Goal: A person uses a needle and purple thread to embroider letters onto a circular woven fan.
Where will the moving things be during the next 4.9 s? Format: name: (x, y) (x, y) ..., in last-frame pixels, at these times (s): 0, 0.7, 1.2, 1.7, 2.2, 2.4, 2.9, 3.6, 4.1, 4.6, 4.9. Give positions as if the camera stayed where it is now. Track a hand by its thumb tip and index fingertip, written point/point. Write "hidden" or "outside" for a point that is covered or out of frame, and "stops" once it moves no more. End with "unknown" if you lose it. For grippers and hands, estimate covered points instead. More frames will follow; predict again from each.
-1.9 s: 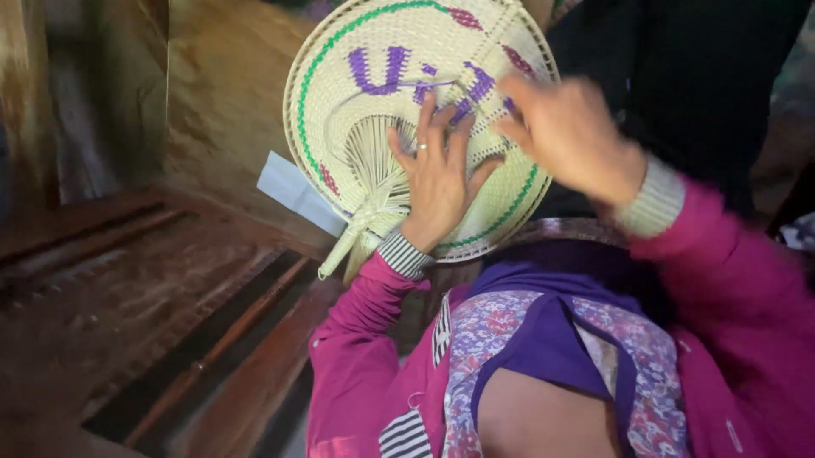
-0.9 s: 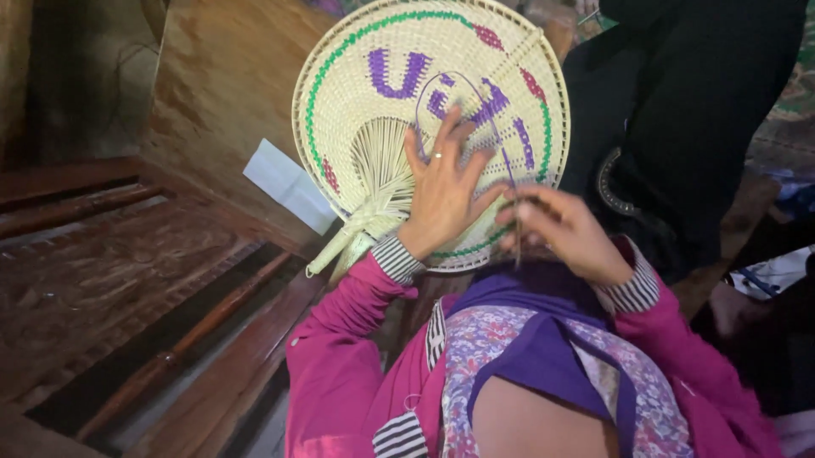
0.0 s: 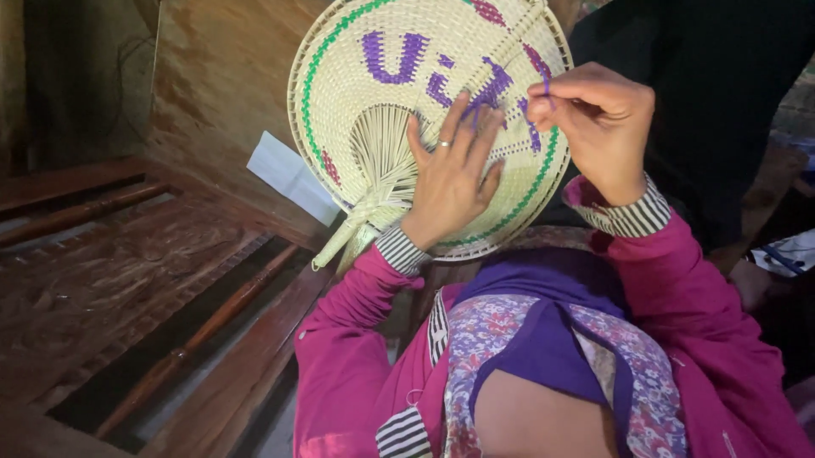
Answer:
needle with purple thread: (535, 99) (512, 119) (491, 70) (483, 74) (496, 89) (498, 88) (497, 134) (489, 66) (484, 68) (488, 79) (510, 120)
left hand: (503, 161)/(498, 109) (516, 170)/(497, 117) (517, 170)/(511, 141) (517, 170)/(502, 160) (533, 195)/(496, 141) (534, 205)/(497, 144) (532, 201)/(502, 133) (520, 187)/(519, 143) (519, 178)/(517, 139) (521, 182)/(518, 153) (521, 178)/(498, 142)
right hand: (541, 100)/(542, 93) (515, 115)/(516, 108) (490, 59)/(488, 50) (484, 72)/(485, 73) (511, 87)/(502, 88) (510, 83)/(506, 83) (511, 127)/(506, 135) (485, 50)/(493, 48) (494, 55)/(494, 61) (505, 55)/(496, 56) (530, 134)/(522, 95)

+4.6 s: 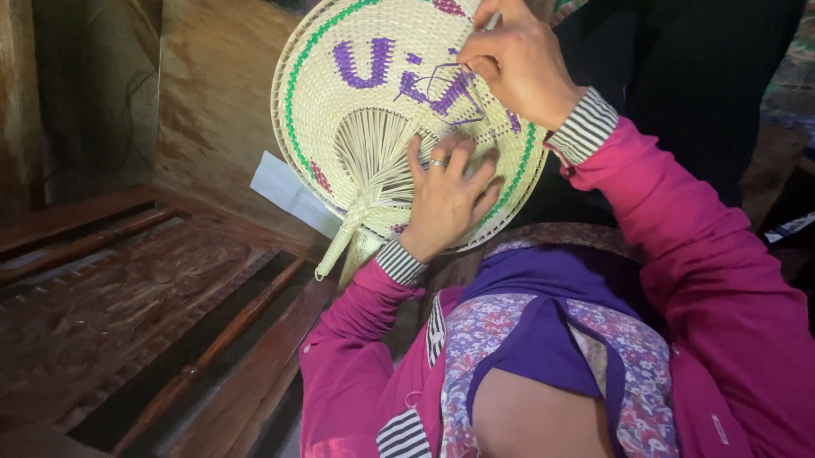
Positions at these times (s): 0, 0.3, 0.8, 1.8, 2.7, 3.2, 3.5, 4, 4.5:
circular woven fan: (411, 117) (408, 119) (415, 128) (398, 149) (398, 150) (390, 154) stops
needle with purple thread: (461, 84) (484, 122) (494, 146) (483, 151) (488, 155) (482, 153) (481, 156) (487, 155) (492, 167)
left hand: (502, 181)/(496, 153) (502, 177)/(476, 144) (466, 137)/(461, 131) (453, 121)/(447, 99) (454, 119)/(457, 114) (447, 106)/(435, 94) (446, 117)/(446, 105) (446, 111)/(449, 104) (443, 124)/(445, 99)
right hand: (475, 60)/(466, 62) (505, 134)/(493, 98) (508, 178)/(512, 158) (520, 192)/(508, 181) (525, 197)/(517, 159) (497, 187)/(497, 168) (495, 195)/(494, 186) (516, 193)/(504, 167) (533, 202)/(515, 188)

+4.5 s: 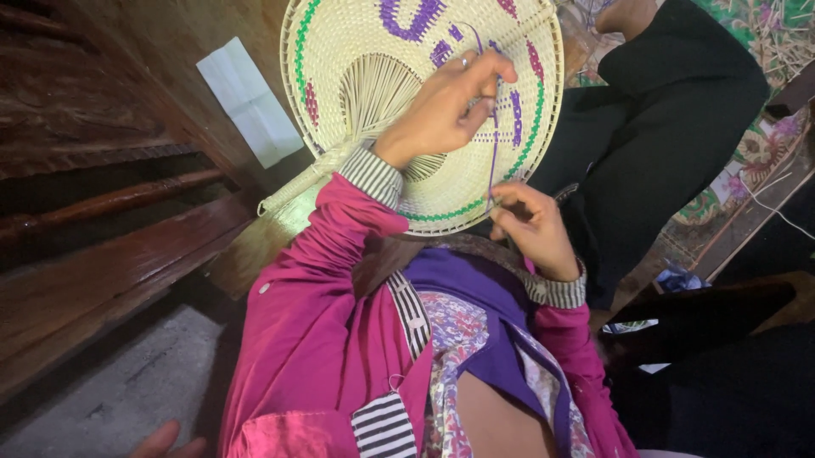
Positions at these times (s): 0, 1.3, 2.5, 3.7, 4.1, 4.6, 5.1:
needle with purple thread: (493, 168) (508, 186) (497, 173) (496, 180) (496, 180) (511, 187) (541, 159)
left hand: (477, 102)/(507, 79) (477, 88)/(491, 81) (468, 85)/(477, 47) (477, 91)/(487, 93) (492, 101)/(490, 100) (491, 124)/(499, 102) (509, 166)/(503, 161)
right hand: (496, 218)/(489, 198) (518, 254)/(519, 259) (493, 183)/(491, 175) (490, 190)/(491, 188) (484, 193)/(490, 194) (520, 191)/(521, 189) (537, 216)/(572, 198)

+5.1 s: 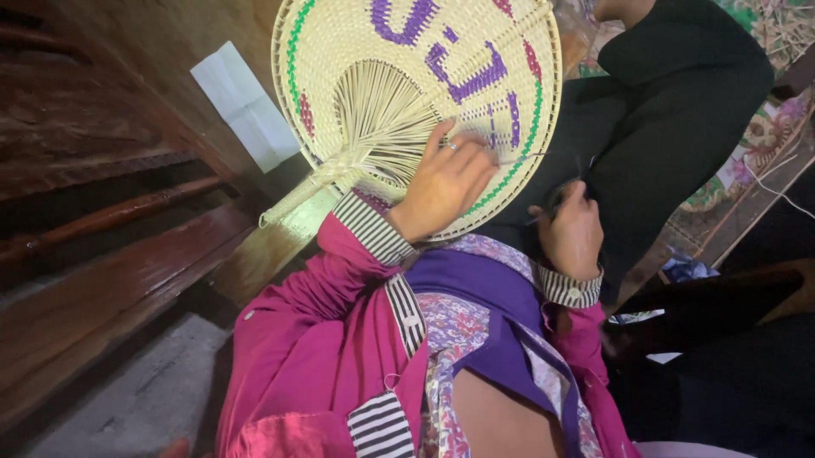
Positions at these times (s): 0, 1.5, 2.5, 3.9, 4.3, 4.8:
needle with purple thread: (535, 158) (591, 184) (560, 177) (555, 218) (555, 256) (516, 139)
knife with dark curved handle: (555, 201) (583, 160) (575, 146) (596, 189) (555, 197) (555, 197)
left hand: (499, 167)/(493, 163) (492, 136)/(503, 115) (479, 165)/(466, 153) (471, 188)/(484, 152) (482, 213)/(473, 206) (465, 149)/(462, 117)
right hand: (533, 215)/(567, 196) (647, 166)/(620, 128) (537, 151)/(546, 143) (570, 238)/(590, 227) (544, 251)/(546, 213) (526, 176)/(514, 165)

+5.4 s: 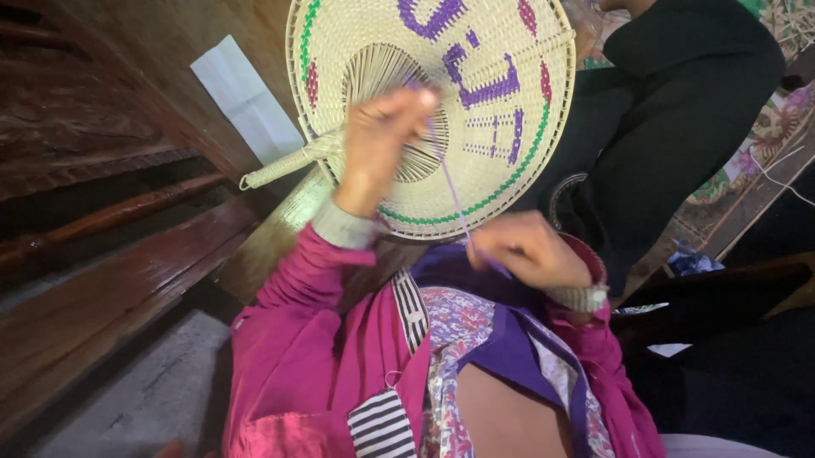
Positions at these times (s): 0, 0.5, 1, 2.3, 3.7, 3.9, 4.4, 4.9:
circular woven fan: (429, 92) (429, 92) (438, 92) (433, 94) (450, 96) stops
needle with purple thread: (458, 210) (588, 114) (527, 76) (510, 90) (508, 81) (514, 97) (505, 64) (509, 61)
left hand: (433, 95)/(432, 99) (445, 137)/(446, 114) (479, 171)/(483, 137) (474, 163)/(475, 140) (444, 239)/(478, 180) (442, 236)/(480, 178) (450, 232)/(485, 172) (452, 234)/(488, 170)
right hand: (482, 249)/(473, 252) (577, 111)/(582, 102) (543, 80)/(546, 73) (528, 79)/(526, 73) (525, 69)/(520, 67) (526, 85)/(515, 89) (518, 66)/(515, 54) (528, 60)/(521, 46)

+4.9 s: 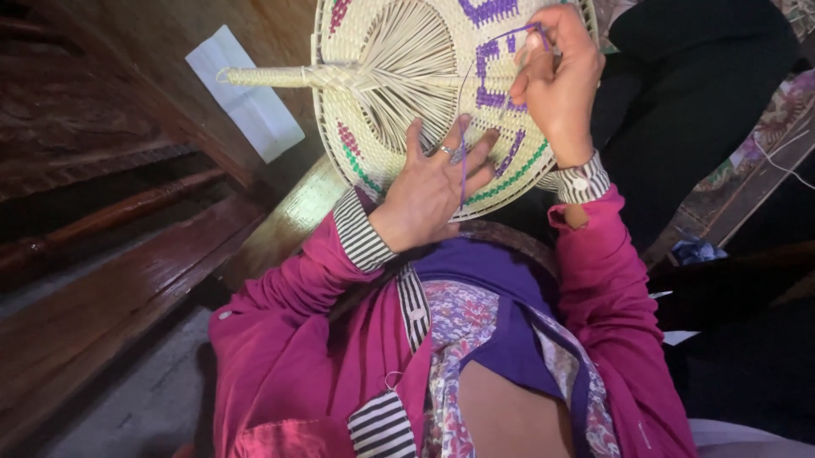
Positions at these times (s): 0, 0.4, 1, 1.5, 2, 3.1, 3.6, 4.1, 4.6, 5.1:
circular woven fan: (453, 76) (454, 77) (458, 70) (466, 63) (470, 61) (476, 68) (473, 68) (477, 71) (480, 72) (485, 71)
needle with purple thread: (516, 41) (518, 47) (526, 47) (525, 31) (531, 32) (534, 68) (536, 45) (531, 44) (535, 49) (543, 51)
left hand: (456, 224)/(494, 159) (456, 223)/(494, 159) (451, 225)/(492, 154) (452, 209)/(502, 139) (457, 212)/(502, 144) (466, 217)/(498, 161) (465, 211)/(497, 159) (487, 212)/(517, 153) (497, 211)/(526, 154) (503, 212)/(530, 154)
right hand: (537, 39)/(530, 24) (530, 42)/(523, 31) (543, 32)/(538, 16) (538, 26)/(534, 7) (555, 31)/(555, 25) (546, 48)/(548, 56) (550, 46)/(560, 34) (552, 43)/(558, 29) (557, 39)/(566, 37) (559, 47)/(566, 45)

